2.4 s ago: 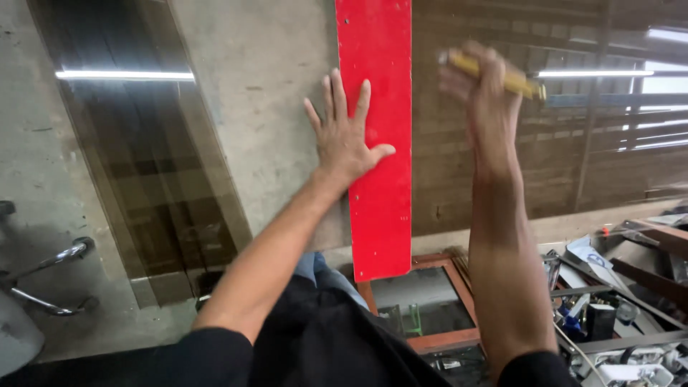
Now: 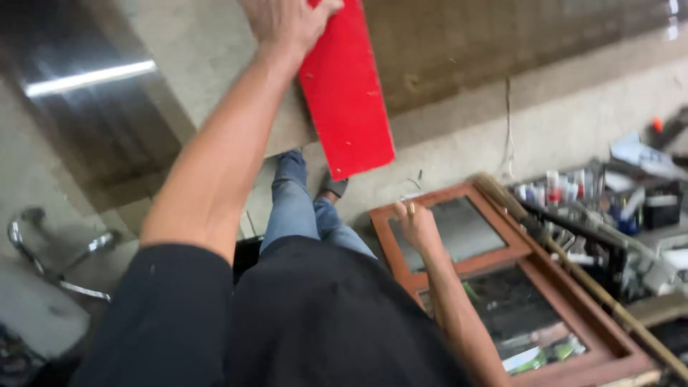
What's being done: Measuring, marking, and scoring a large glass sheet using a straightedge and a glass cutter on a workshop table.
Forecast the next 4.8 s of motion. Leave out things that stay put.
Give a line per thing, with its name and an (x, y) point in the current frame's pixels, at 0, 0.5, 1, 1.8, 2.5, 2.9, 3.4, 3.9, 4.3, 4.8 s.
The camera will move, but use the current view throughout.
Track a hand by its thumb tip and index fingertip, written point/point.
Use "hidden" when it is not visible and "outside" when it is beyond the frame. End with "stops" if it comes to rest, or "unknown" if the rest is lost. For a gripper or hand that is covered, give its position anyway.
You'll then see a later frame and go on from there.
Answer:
red straightedge board: (344, 81) (339, 28) (332, 21) (317, 43) (253, 86) (272, 106) (360, 53) (398, 23) stops
yellow glass cutter: (407, 206) (390, 163) (387, 158) (372, 178) (342, 186) (397, 199) (458, 234) (532, 157) (612, 144) (533, 143)
left hand: (330, 17)/outside (395, 141)/(385, 90) (396, 141)/(384, 90) (321, 143)/(299, 150) (281, 147)/(275, 158) (283, 133)/(282, 146) (355, 22)/outside (410, 32)/outside (502, 152)/(509, 149) (463, 105)/(468, 109)
right hand: (394, 211)/(399, 222) (393, 158)/(392, 144) (411, 139)/(389, 147) (368, 153)/(363, 163) (329, 173)/(331, 177) (387, 200)/(387, 207) (451, 230)/(445, 246) (561, 144)/(538, 138) (653, 149)/(615, 124) (534, 127)/(492, 109)

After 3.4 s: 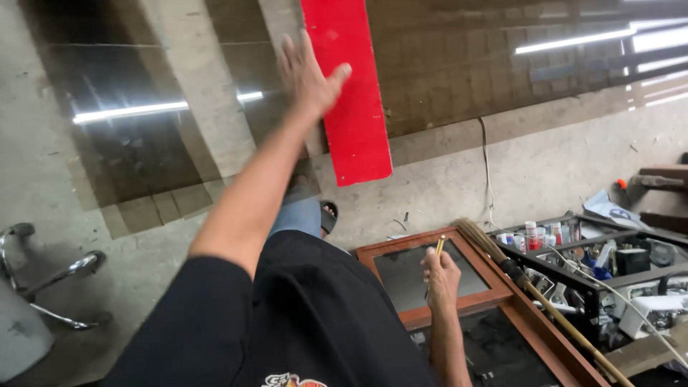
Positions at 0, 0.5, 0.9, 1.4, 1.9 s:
red straightedge board: (349, 86) (376, 62) (376, 62) (376, 62) (359, 25)
yellow glass cutter: (437, 253) (488, 171) (541, 154) (484, 155) (471, 4)
left hand: (349, 70)/(303, 35) (392, 78)/(375, 37) (460, 161)/(467, 160) (429, 127)/(435, 132) (381, 50)/outside
right hand: (432, 250)/(426, 265) (510, 160)/(492, 155) (571, 157)/(542, 139) (481, 139)/(451, 129) outside

